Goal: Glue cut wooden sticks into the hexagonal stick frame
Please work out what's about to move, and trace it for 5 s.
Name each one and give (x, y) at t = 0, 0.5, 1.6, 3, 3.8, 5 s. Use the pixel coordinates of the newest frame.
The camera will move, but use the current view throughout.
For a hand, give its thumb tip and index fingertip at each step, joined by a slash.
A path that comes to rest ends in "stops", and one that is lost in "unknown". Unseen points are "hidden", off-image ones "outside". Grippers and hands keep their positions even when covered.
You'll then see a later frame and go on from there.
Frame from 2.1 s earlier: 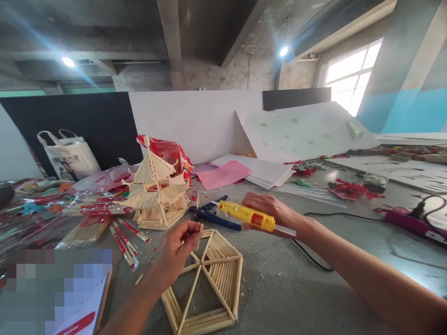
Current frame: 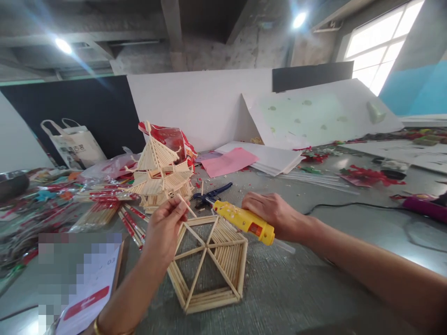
yellow hot glue gun: (244, 221) (238, 243) (239, 242) (254, 199) (259, 201) (259, 201)
short cut wooden stick: (187, 206) (190, 211) (190, 211) (214, 280) (215, 281) (215, 284)
left hand: (189, 205)/(186, 205) (183, 204)/(183, 204) (186, 208)/(187, 207) (215, 281)/(219, 286) (209, 282)/(218, 292) (209, 283)/(216, 293)
right hand: (246, 218)/(249, 221) (239, 227)/(246, 234) (240, 227)/(246, 235) (256, 202)/(250, 196) (245, 297)/(243, 291) (235, 293)/(236, 294)

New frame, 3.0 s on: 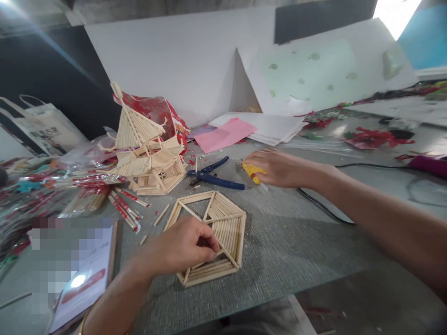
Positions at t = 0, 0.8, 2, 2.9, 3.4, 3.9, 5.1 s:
short cut wooden stick: (212, 256) (213, 258) (216, 260) (215, 259) (215, 258) (216, 259) (207, 265)
left hand: (213, 256)/(218, 260) (208, 257)/(217, 266) (207, 258)/(215, 266) (210, 259)/(212, 267) (209, 259)/(216, 265) (211, 259)/(213, 266) (179, 200)/(179, 207)
right hand: (255, 174)/(249, 168) (245, 270)/(242, 264) (235, 267)/(236, 266) (236, 270)/(231, 266) (236, 267)/(230, 266) (238, 267)/(235, 268) (234, 190)/(245, 201)

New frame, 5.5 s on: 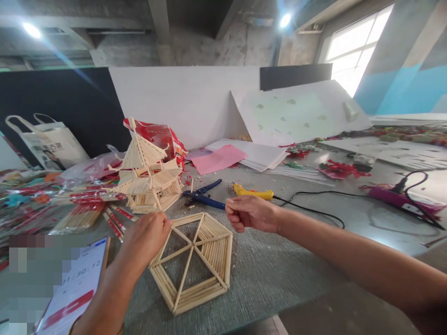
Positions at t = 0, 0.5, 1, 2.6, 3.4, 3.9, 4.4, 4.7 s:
left hand: (168, 222)/(164, 229) (171, 227)/(160, 240) (174, 223)/(165, 232) (178, 213)/(178, 215) (175, 216)/(174, 218) (159, 324)/(160, 301) (174, 322)/(175, 305) (174, 317)/(175, 296)
right hand: (226, 201)/(236, 214) (224, 221)/(227, 224) (224, 227)/(220, 226) unknown

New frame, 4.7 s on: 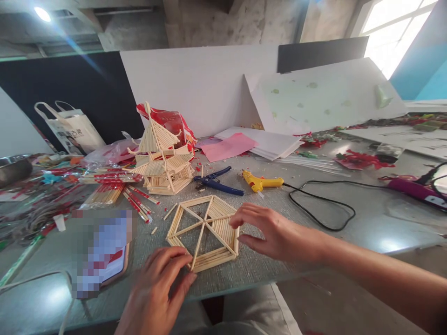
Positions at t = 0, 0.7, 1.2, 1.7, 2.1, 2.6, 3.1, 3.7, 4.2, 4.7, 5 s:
hexagonal wooden stick frame: (204, 232) (204, 232) (204, 230) (202, 224) (203, 197) (195, 180) (194, 179) (195, 181) (197, 196) (199, 193) (199, 191)
left hand: (190, 274)/(191, 259) (201, 268)/(205, 245) (190, 272)/(195, 268) (191, 265)/(198, 253) (183, 208)/(186, 202) (186, 175)/(185, 162) (183, 171)/(184, 158) (182, 168)/(183, 157) (183, 177)/(180, 156) (143, 165)/(138, 163) (135, 167)/(135, 168)
right hand: (242, 239)/(231, 234) (226, 264)/(219, 255) (237, 262)/(236, 257) (231, 247)/(238, 249) (229, 194)/(219, 182) (217, 169)/(219, 170) (216, 167)/(219, 167) (215, 165)/(217, 165) unknown

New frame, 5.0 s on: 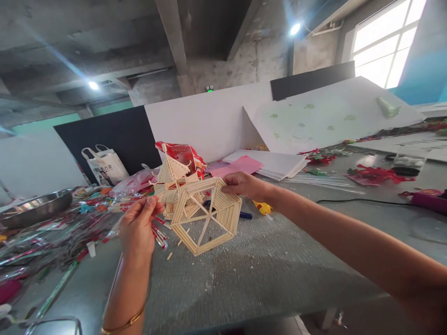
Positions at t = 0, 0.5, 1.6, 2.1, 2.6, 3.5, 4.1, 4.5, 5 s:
hexagonal wooden stick frame: (207, 216) hidden (223, 268) (224, 268) (225, 269) (219, 269) stops
left hand: (156, 199)/(155, 199) (139, 200)/(146, 209) (180, 277)/(187, 263) (198, 286)/(216, 283) (207, 283)/(217, 297) (229, 282)/(227, 297) (220, 273)/(217, 289) (221, 282)/(224, 294) (222, 284)/(224, 293)

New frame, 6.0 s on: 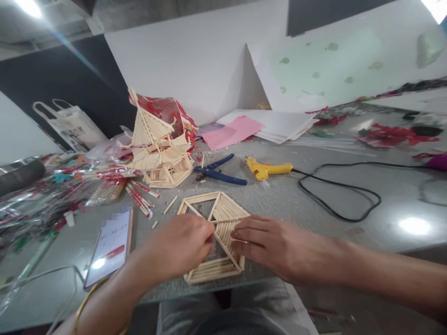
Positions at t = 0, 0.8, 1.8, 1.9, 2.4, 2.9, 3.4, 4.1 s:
left hand: (206, 245)/(205, 252) (183, 281)/(188, 283) (185, 280)/(187, 283) (184, 281)/(187, 280) (213, 283)/(218, 270) (214, 280)/(216, 274) (175, 262)/(176, 246) (166, 205)/(166, 210)
right hand: (247, 257)/(236, 256) (213, 263)/(214, 267) (218, 265)/(209, 264) (221, 250)/(208, 251) (242, 282)/(237, 270) (240, 275)/(244, 278) (244, 261)/(234, 257) (233, 189)/(239, 190)

